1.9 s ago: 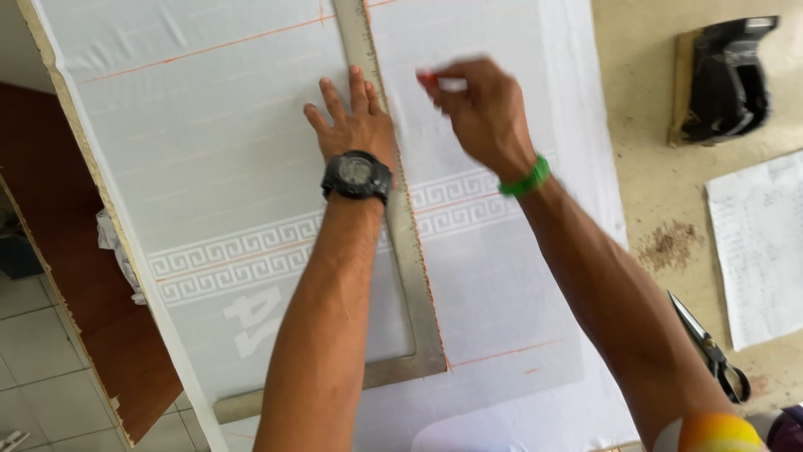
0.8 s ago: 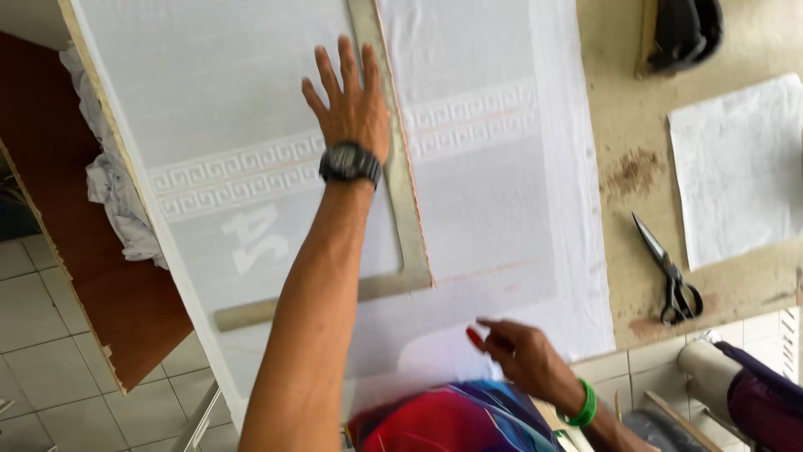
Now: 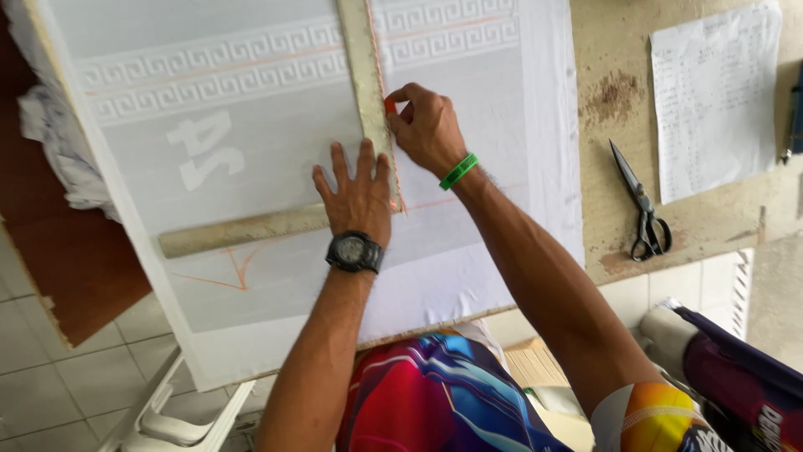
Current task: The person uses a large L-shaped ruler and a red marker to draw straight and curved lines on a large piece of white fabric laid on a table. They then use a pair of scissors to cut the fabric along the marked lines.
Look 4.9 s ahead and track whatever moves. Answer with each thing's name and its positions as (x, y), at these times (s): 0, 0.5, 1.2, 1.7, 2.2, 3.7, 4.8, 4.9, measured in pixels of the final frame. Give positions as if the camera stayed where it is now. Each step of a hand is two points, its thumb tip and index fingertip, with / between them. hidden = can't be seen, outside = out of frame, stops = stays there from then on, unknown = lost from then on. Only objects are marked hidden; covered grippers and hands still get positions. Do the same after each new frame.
L-shaped metal ruler: (370, 100) (374, 109) (404, 92) (740, 137) (725, 180) (683, 349) outside outside
red tailor's chalk marker: (390, 107) (518, 364) (540, 427) hidden hidden outside hidden hidden
black tailor's scissors: (642, 205) (642, 205) (642, 205) (642, 205) (642, 205) (693, 281) outside outside
left hand: (380, 196)/(381, 159) (373, 210)/(371, 184) (384, 243)/(380, 214) (641, 368)/(683, 334) (719, 377)/(722, 347) (716, 316)/(692, 313) outside outside
right hand: (391, 122)/(393, 106) (520, 375)/(511, 367) (553, 386)/(549, 418) (671, 264)/(658, 255) (747, 133)/(761, 120) (680, 300)/(694, 279) outside outside

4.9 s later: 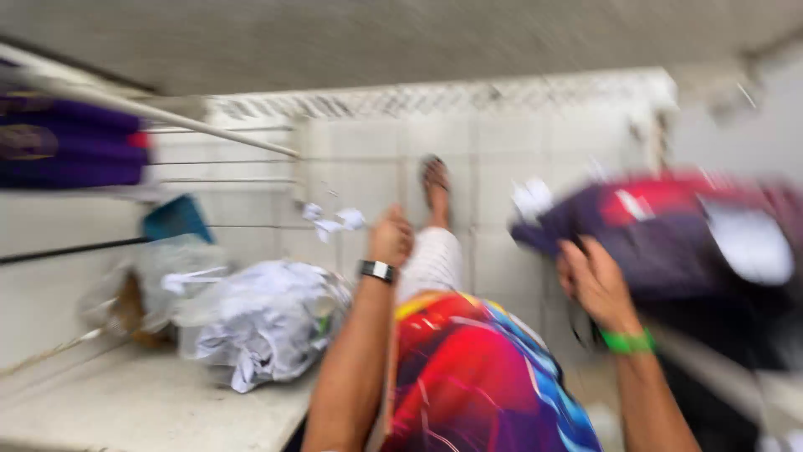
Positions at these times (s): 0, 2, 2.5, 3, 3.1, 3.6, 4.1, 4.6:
L-shaped metal ruler: (394, 314) outside outside outside outside outside outside outside
black tailor's scissors: (581, 276) outside outside outside outside outside outside outside
left hand: (390, 212)/(396, 224) outside outside outside outside outside outside outside
right hand: (562, 251)/(559, 263) outside outside outside outside outside outside outside

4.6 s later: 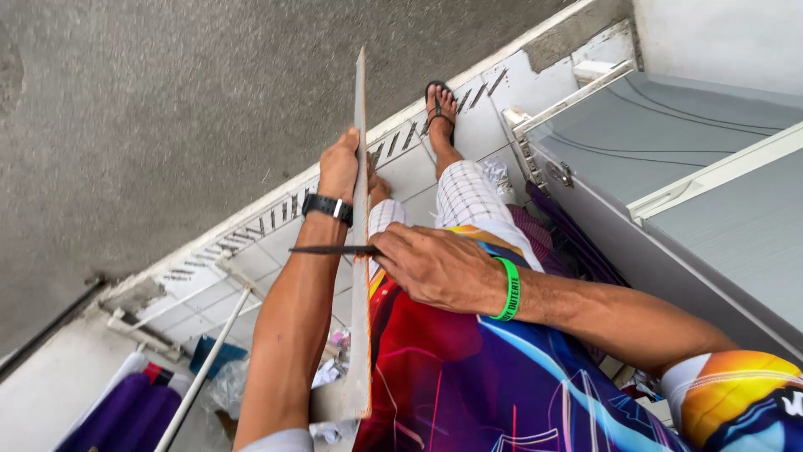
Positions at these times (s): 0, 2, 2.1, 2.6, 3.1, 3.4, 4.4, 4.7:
L-shaped metal ruler: (360, 226) hidden (189, 66) (290, 229) (335, 276) (333, 279) (324, 266) (329, 258)
black tailor's scissors: (369, 250) (490, 34) (503, 38) (467, 58) outside outside (383, 76) (402, 44)
right hand: (378, 260)/(378, 252) (470, 25)/(489, 60) (450, 48)/(495, 54) (452, 57)/(462, 64) (423, 1)/outside outside (395, 86)/(390, 65) (410, 57)/(404, 39)

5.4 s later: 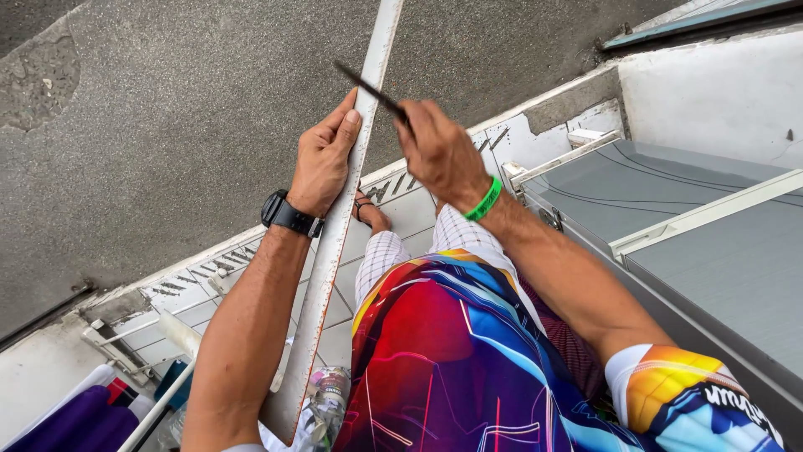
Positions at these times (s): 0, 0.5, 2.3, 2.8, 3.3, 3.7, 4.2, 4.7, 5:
L-shaped metal ruler: (335, 226) (356, 177) (319, 152) (280, 180) (245, 205) (219, 223) (262, 230) (295, 221) (297, 199)
black tailor's scissors: (400, 114) (370, 230) (374, 287) (384, 293) (399, 225) (485, 116) (498, 115) (399, 171) (343, 195)
left hand: (354, 113)/(356, 90) (365, 43)/(360, 23) (287, 66)/(283, 92) unknown
right hand: (399, 125)/(395, 112) (367, 236)/(371, 231) (382, 291)/(364, 282) (382, 298)/(365, 292) (397, 228)/(392, 233) (466, 86)/(480, 122) (454, 111)/(488, 121) (351, 190)/(365, 171) (293, 215)/(325, 187)

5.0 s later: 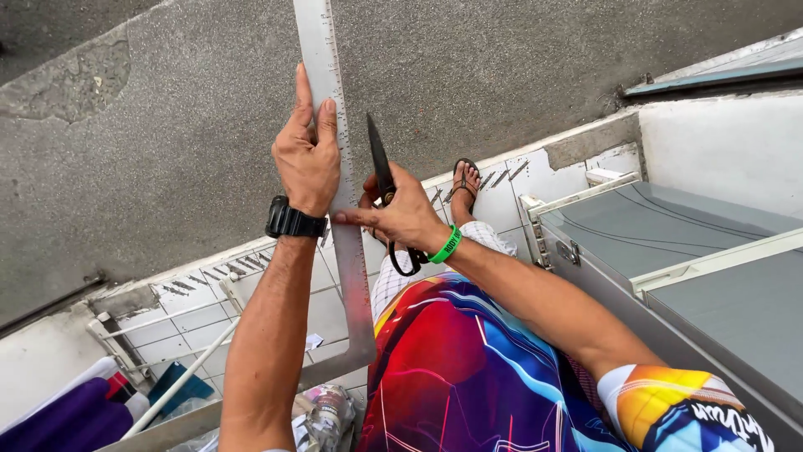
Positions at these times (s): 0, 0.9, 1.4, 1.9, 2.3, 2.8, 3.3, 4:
L-shaped metal ruler: (344, 195) (338, 218) (344, 240) (345, 249) (345, 252) (347, 259) (335, 307) (258, 258)
black tailor's scissors: (388, 195) (404, 150) (415, 146) (434, 126) (408, 153) (418, 148) (470, 82) (497, 118)
left hand: (330, 106)/(298, 72) (330, 143)/(317, 104) (357, 172)/(346, 130) (359, 186)/(344, 147) (373, 200)/(347, 150) (368, 207)/(343, 158) (363, 245)/(341, 204) (168, 130)/(197, 103)
right hand: (341, 208)/(371, 186) (356, 160)/(385, 138) (365, 150)/(397, 132) (404, 115)/(423, 110) (362, 179)/(393, 137) (376, 150)/(411, 123) (438, 49)/(464, 48) (461, 98)/(468, 99)

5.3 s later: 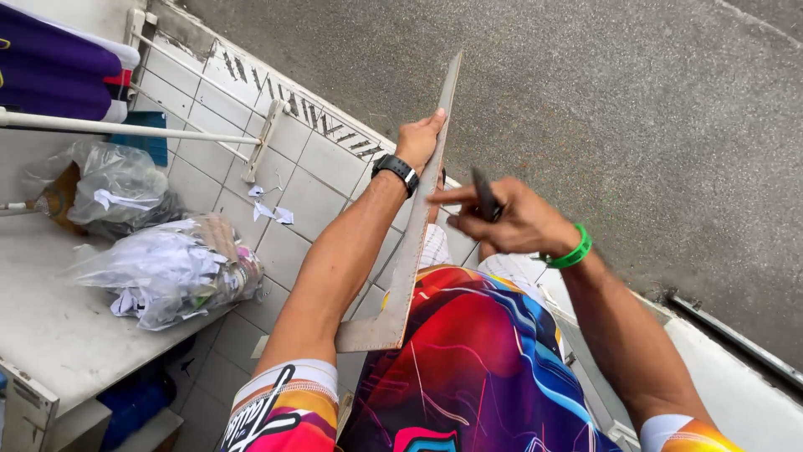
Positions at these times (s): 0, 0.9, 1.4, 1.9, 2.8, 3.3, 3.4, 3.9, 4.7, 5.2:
L-shaped metal ruler: (420, 213) (303, 350) outside outside outside outside outside outside outside outside
black tailor's scissors: (489, 205) (560, 187) (393, 211) (273, 262) outside outside outside outside outside outside
left hand: (447, 110)/(444, 116) (286, 279)/(299, 306) (209, 407)/(229, 405) outside outside outside outside outside outside outside
right hand: (454, 221)/(436, 203) (530, 185)/(540, 205) (372, 227)/(398, 223) (283, 275)/(290, 278) outside outside outside outside outside outside

